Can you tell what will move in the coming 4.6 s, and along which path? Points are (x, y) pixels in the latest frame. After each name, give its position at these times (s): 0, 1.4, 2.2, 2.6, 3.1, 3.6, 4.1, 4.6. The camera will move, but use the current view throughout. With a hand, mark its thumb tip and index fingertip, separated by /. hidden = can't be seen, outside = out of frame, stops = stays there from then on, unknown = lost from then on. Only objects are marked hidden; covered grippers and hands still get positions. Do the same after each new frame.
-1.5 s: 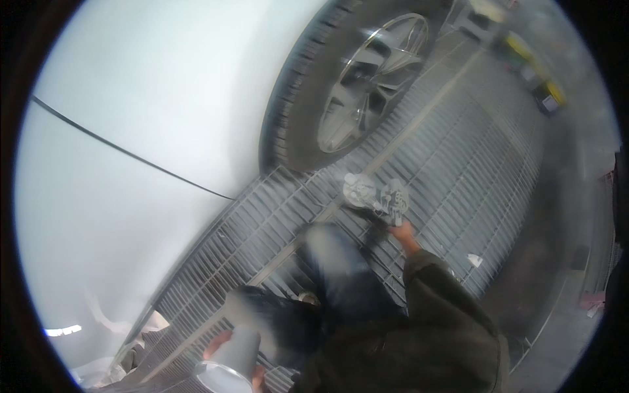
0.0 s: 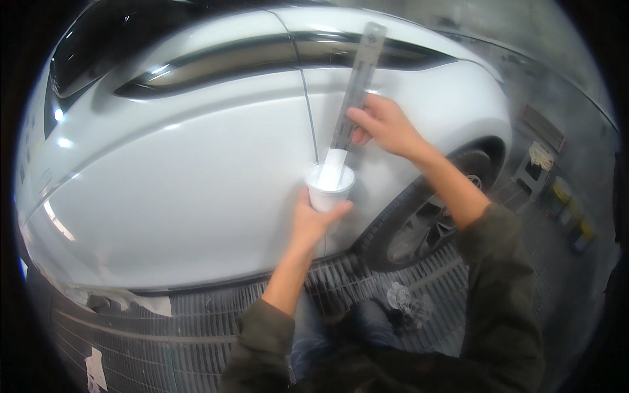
white paint mixing cup: (329, 188) (320, 181) (323, 178) (322, 178) (325, 180) (318, 306) (300, 324) (352, 314)
metal stirring ruler: (353, 103) (338, 80) (340, 78) (339, 78) (341, 86) (281, 228) (243, 261) (325, 250)
paint can with dark grey pouring lid: (418, 310) (418, 310) (418, 310) (418, 310) (418, 310) (418, 310) (417, 314) (442, 309)
left hand: (350, 203)/(325, 183) (346, 195)/(320, 176) (349, 191)/(322, 174) (347, 191)/(321, 174) (352, 199)/(328, 179) (343, 328)/(326, 290) (328, 339)/(301, 305) (366, 328)/(348, 300)
right hand: (349, 111)/(350, 117) (341, 61)/(342, 72) (344, 59)/(344, 71) (342, 60)/(339, 69) (344, 70)/(345, 81) (439, 261)/(435, 269) (411, 323)/(411, 329) (453, 297)/(455, 304)

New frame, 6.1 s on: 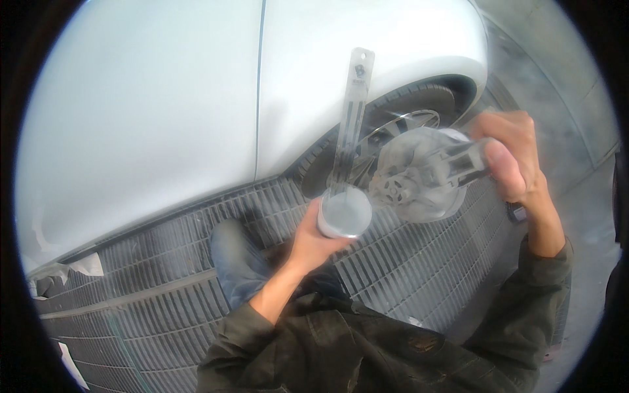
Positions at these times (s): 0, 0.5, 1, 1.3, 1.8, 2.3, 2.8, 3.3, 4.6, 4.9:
white paint mixing cup: (345, 213) (343, 213) (342, 213) (341, 213) (341, 212) (342, 214) (326, 235) (283, 277) (310, 240) (304, 238)
metal stirring ruler: (351, 123) (346, 122) (344, 124) (344, 123) (342, 124) (345, 127) (326, 153) (246, 194) (380, 174) (367, 198)
paint can with dark grey pouring lid: (423, 175) (414, 171) (414, 169) (413, 168) (410, 165) (417, 164) (414, 223) (387, 264) (378, 257) (378, 257)
left hand: (355, 240)/(334, 197) (352, 239)/(335, 199) (352, 238)/(334, 200) (353, 239)/(335, 201) (352, 237)/(333, 201) (354, 236)/(334, 202) (339, 255)/(318, 218) (304, 296)/(286, 261) (324, 256)/(306, 225) (319, 251)/(296, 221)
right hand: (489, 149)/(490, 147) (479, 157)/(490, 140) (484, 146)/(487, 142) (485, 142)/(486, 142) (481, 140)/(484, 139) (477, 149)/(483, 139) (458, 202)/(446, 217) (383, 269)/(379, 271) (337, 216)/(328, 204) (327, 225)/(314, 213)

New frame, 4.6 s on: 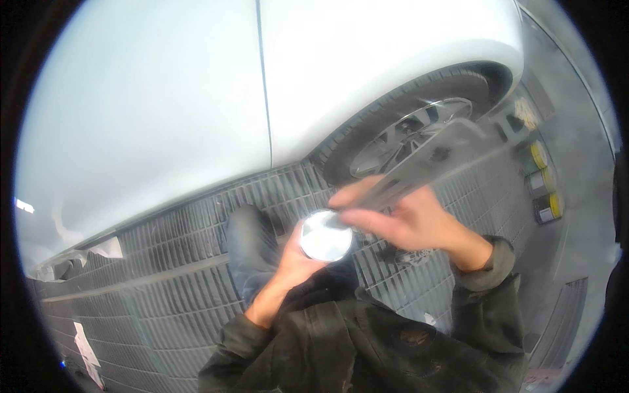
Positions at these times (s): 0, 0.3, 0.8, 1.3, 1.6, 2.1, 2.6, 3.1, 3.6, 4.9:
white paint mixing cup: (326, 236) (320, 233) (321, 232) (320, 231) (323, 234) (324, 232) (324, 230) (320, 231) (317, 227) (312, 227)
metal stirring ruler: (403, 177) (386, 204) (377, 200) (375, 224) (376, 234) (375, 217) (393, 193) (392, 197) (391, 182) (380, 170)
left hand: (339, 254)/(323, 219) (335, 248)/(312, 214) (339, 245)/(314, 214) (336, 248)/(311, 212) (333, 246)/(310, 216) (339, 248)/(313, 214) (335, 245)/(309, 211) (332, 242)/(303, 215) (331, 240)/(300, 210) (328, 239)/(298, 209)
right hand: (350, 224)/(342, 208) (339, 231)/(326, 216) (329, 229)/(321, 215) (337, 237)/(326, 225) (339, 248)/(322, 230) (344, 234)/(331, 218) (339, 215)/(333, 196) (341, 219)/(335, 198) (338, 208)/(329, 190) (340, 191)/(337, 172)

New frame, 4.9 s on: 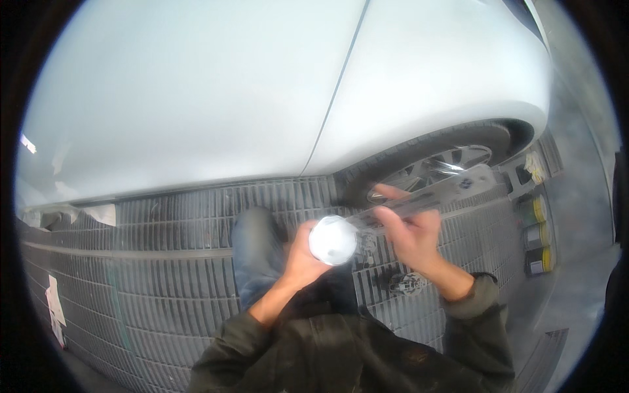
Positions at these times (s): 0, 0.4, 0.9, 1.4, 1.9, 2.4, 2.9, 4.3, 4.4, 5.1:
white paint mixing cup: (332, 241) (331, 239) (335, 239) (331, 244) (335, 243) (329, 244) (332, 239) (339, 198) (338, 188) (351, 87)
metal stirring ruler: (418, 201) (395, 239) (411, 209) (398, 230) (398, 247) (398, 235) (416, 209) (409, 132) (411, 109) outside
left hand: (345, 255)/(322, 222) (342, 253)/(318, 221) (348, 256)/(326, 220) (339, 257)/(321, 226) (343, 255)/(321, 223) (344, 255)/(322, 223) (344, 253)/(321, 219) (352, 226)/(330, 181) (352, 218)/(330, 173) (376, 114)/(340, 80)
right hand: (379, 213)/(377, 195) (366, 240)/(360, 225) (371, 228)/(367, 221) (358, 250)/(355, 242) (355, 256)/(348, 246) (352, 246)/(345, 235) (362, 229)/(359, 216) (375, 174)/(373, 169) (380, 160)/(379, 157) (404, 23)/(399, 28)

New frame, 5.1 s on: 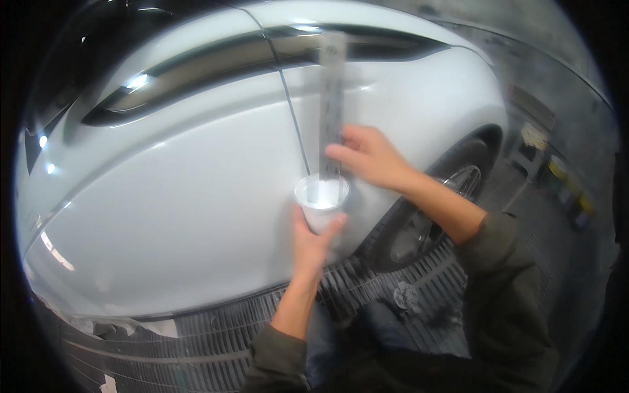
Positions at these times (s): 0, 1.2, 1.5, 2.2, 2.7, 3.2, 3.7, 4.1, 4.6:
white paint mixing cup: (321, 201) (321, 199) (319, 199) (318, 197) (318, 200) (320, 197) (322, 186) (320, 188) (317, 194)
metal stirring ruler: (331, 116) (325, 110) (323, 110) (335, 91) (332, 109) (331, 107) (331, 101) (331, 93) (321, 107)
left hand: (342, 215)/(315, 196) (346, 211)/(318, 191) (345, 211)/(316, 193) (341, 211)/(315, 193) (343, 216)/(314, 193) (343, 212)/(318, 192) (347, 197)/(319, 182) (345, 200)/(315, 184) (344, 205)/(313, 187)
right hand: (329, 145)/(330, 146) (331, 141)/(337, 144) (330, 138)/(333, 141) (335, 85)/(343, 99) (336, 73)/(340, 88) (331, 80)/(334, 94) (330, 121)/(335, 122) (333, 81)/(336, 96) (328, 69)/(330, 80)

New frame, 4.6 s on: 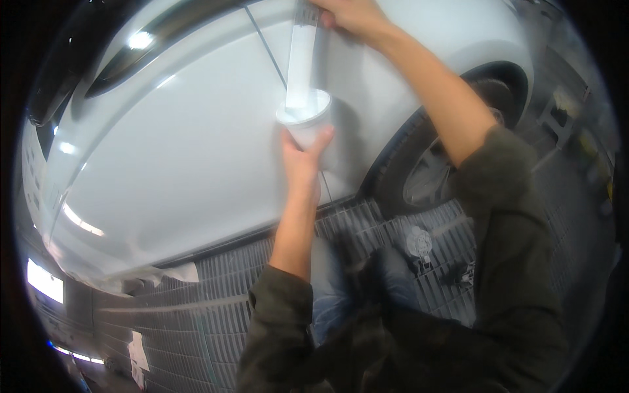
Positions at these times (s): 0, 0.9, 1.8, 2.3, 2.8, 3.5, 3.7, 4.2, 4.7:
white paint mixing cup: (306, 118) (318, 176) (282, 307) (354, 258) (394, 227) (393, 223) (392, 222) hidden hidden
metal stirring ruler: (305, 34) (283, 91) (215, 259) (327, 183) (388, 142) (384, 133) (382, 130) hidden hidden
paint can with light grey pouring lid: (419, 243) (419, 243) (421, 242) (446, 227) (429, 186) (379, 191) (374, 191) stops
left hand: (332, 127)/(305, 113) (344, 199)/(322, 169) (313, 315)/(287, 286) (367, 279)/(347, 243) (403, 250)/(381, 212) unknown
right hand: outside/(311, 9) (324, 106)/(329, 109) (423, 252)/(430, 250) (452, 232)/(471, 220) (484, 171)/(509, 147) (447, 146)/(477, 136) (440, 153)/(476, 133) (441, 147)/(474, 133) (445, 139)/(473, 130)

